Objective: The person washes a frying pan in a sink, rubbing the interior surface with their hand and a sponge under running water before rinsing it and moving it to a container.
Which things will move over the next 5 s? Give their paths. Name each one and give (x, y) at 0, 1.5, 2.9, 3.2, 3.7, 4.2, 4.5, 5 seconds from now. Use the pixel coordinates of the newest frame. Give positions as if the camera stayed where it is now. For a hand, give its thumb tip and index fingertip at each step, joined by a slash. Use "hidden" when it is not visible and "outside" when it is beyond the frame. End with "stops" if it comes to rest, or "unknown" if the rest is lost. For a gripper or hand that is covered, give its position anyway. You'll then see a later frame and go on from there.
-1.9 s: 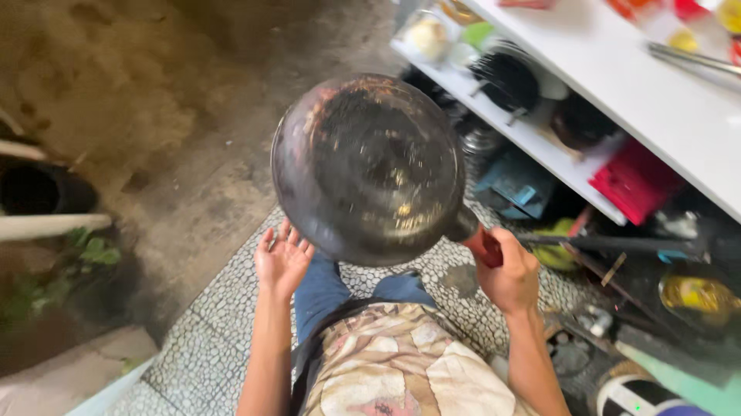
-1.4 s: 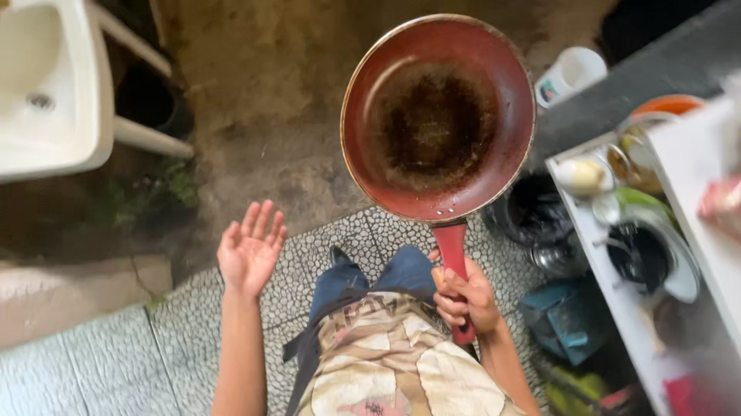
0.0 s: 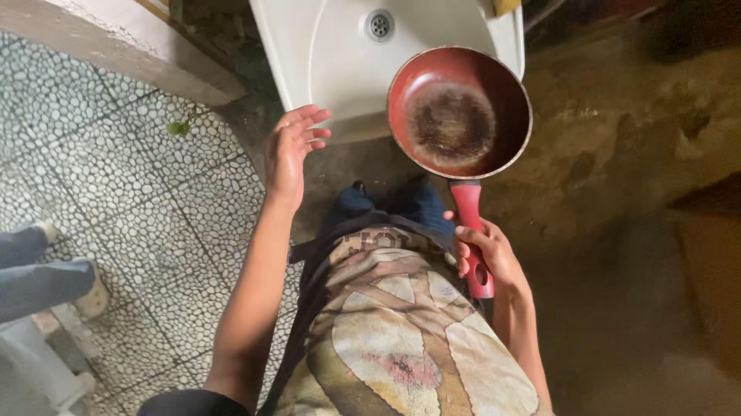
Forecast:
red frying pan: (459, 113) (424, 76) (443, 72) (429, 83) (430, 93) (428, 93) (439, 83) (443, 80)
left hand: (295, 121)/(316, 111) (439, 109)/(421, 77) (475, 100)/(475, 47) (459, 77)/(437, 37) (449, 97)/(434, 60) (450, 110)/(430, 81) (479, 105)/(466, 72) (479, 96)/(464, 64)
right hand: (461, 229)/(447, 216) (501, 185)/(488, 174) (493, 200)/(492, 186) (492, 202)/(489, 187) (497, 200)/(497, 194) (494, 202)/(489, 196) (492, 202)/(487, 192) (491, 198)/(489, 189)

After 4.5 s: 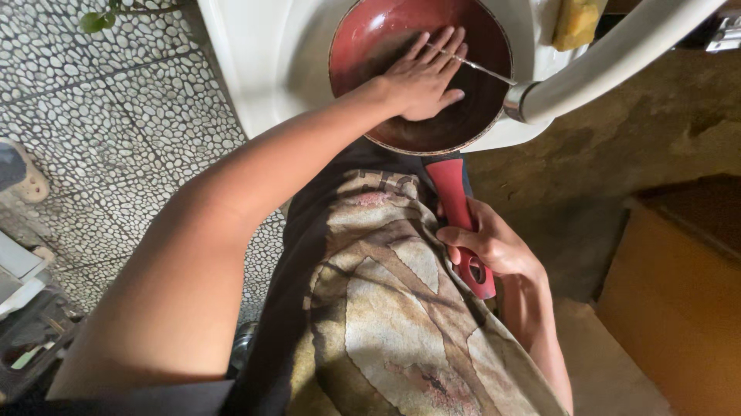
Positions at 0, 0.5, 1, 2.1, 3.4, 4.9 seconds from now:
red frying pan: (420, 67) (426, 64) (426, 71) (421, 73) (381, 86) (456, 57)
left hand: (464, 90)/(462, 38) (467, 78)/(462, 26) (462, 99)/(451, 50) (465, 96)/(467, 53) (388, 116)/(407, 54) (481, 73)/(482, 17)
right hand: (441, 235)/(441, 216) (441, 229)/(443, 213) (442, 230)/(444, 218) (444, 230)/(444, 214) (461, 278)/(458, 256) (459, 241)/(460, 218)

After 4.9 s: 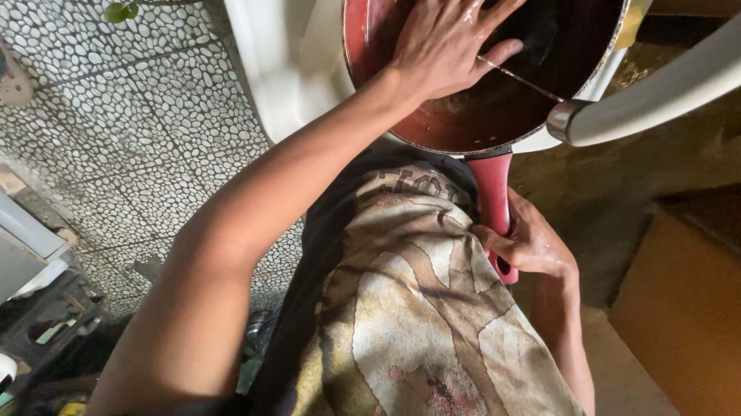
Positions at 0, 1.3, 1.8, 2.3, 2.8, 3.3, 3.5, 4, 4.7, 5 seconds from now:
red frying pan: (484, 37) (547, 42) (573, 29) (592, 12) outside outside (547, 7) (558, 21) (569, 23) (551, 22)
left hand: (510, 54)/outside (438, 146)/(446, 117) (461, 147)/(484, 121) (488, 159)/(518, 119) (473, 151)/(492, 132) (433, 110)/(450, 58) (469, 122)/(499, 86) (436, 96)/(477, 56) (438, 110)/(491, 92) (414, 71)/(453, 34)
right hand: (480, 233)/(482, 209) (494, 224)/(502, 204) (498, 203)/(509, 190) (490, 174)/(513, 176) (476, 135)/(488, 133) (490, 120)/(503, 124) (499, 130)/(511, 119) (511, 168)/(520, 166) (505, 177)/(517, 179) (499, 185)/(508, 182)

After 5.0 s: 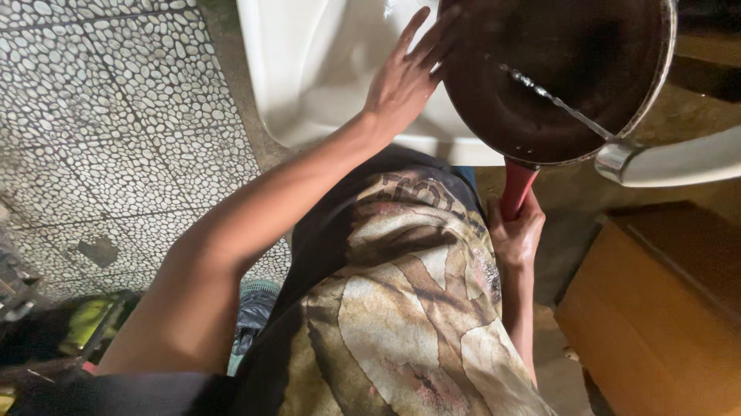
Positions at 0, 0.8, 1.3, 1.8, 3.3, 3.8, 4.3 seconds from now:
red frying pan: (556, 49) (546, 51) (566, 47) (515, 41) (497, 32) (533, 37) (545, 36)
left hand: (420, 80)/(462, 48) (449, 143)/(485, 134) (448, 130)/(492, 131) (430, 115)/(462, 83) (438, 144)/(474, 114) (446, 136)/(493, 106) (429, 153)/(466, 124)
right hand: (494, 198)/(502, 196) (488, 196)/(497, 193) (489, 186)/(500, 192) (472, 178)/(487, 184) (463, 159)/(475, 157) (472, 157)/(485, 157) (470, 158)/(484, 164)

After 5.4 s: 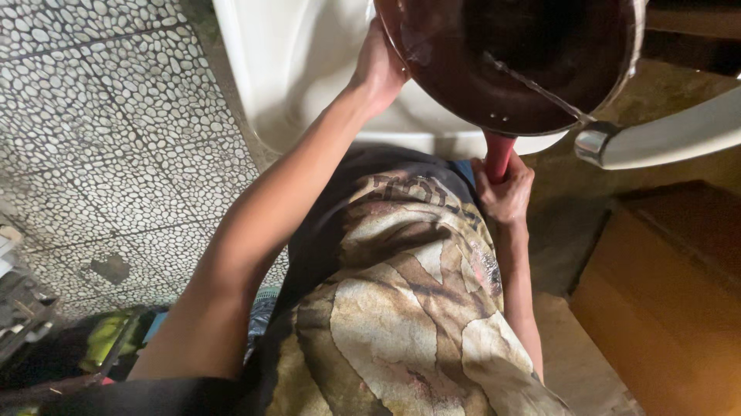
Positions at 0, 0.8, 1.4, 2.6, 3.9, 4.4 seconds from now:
red frying pan: (509, 28) (463, 62) (467, 68) (474, 82) (495, 86) (491, 103)
left hand: (388, 21)/(417, 24) (415, 56)/outside (479, 66)/(485, 10) (446, 82)/(453, 35) (389, 35)/(385, 20) (393, 30)/(371, 21)
right hand: (476, 162)/(487, 165) (479, 222)/(482, 212) (471, 236)/(471, 227) (478, 243)/(478, 248) (470, 248)/(476, 243) (460, 254)/(467, 245)

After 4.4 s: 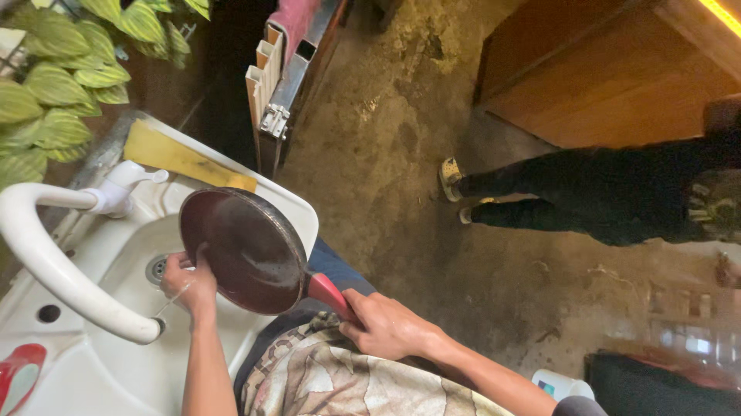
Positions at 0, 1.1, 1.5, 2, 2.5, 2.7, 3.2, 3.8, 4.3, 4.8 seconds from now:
red frying pan: (243, 251) (232, 259) (232, 257) (228, 260) (230, 255) (230, 256) (253, 232) (235, 227) (225, 236) (231, 225)
left hand: (207, 245)/(192, 257) (187, 250)/(178, 262) (186, 257)/(178, 260) (179, 261)/(174, 261) (180, 254)/(176, 257) (178, 246)/(175, 256) (193, 233)/(200, 225) (207, 233)/(196, 224) (209, 232)/(205, 229) (222, 232)/(210, 210)
right hand: (343, 329)/(349, 312) (337, 333)/(342, 313) (335, 331)/(338, 310) (335, 332)/(340, 312) (337, 328)/(342, 309) (338, 327)/(342, 307) (357, 309)/(353, 284) (346, 304)/(343, 274) (346, 306)/(341, 273) (350, 299)/(350, 267)

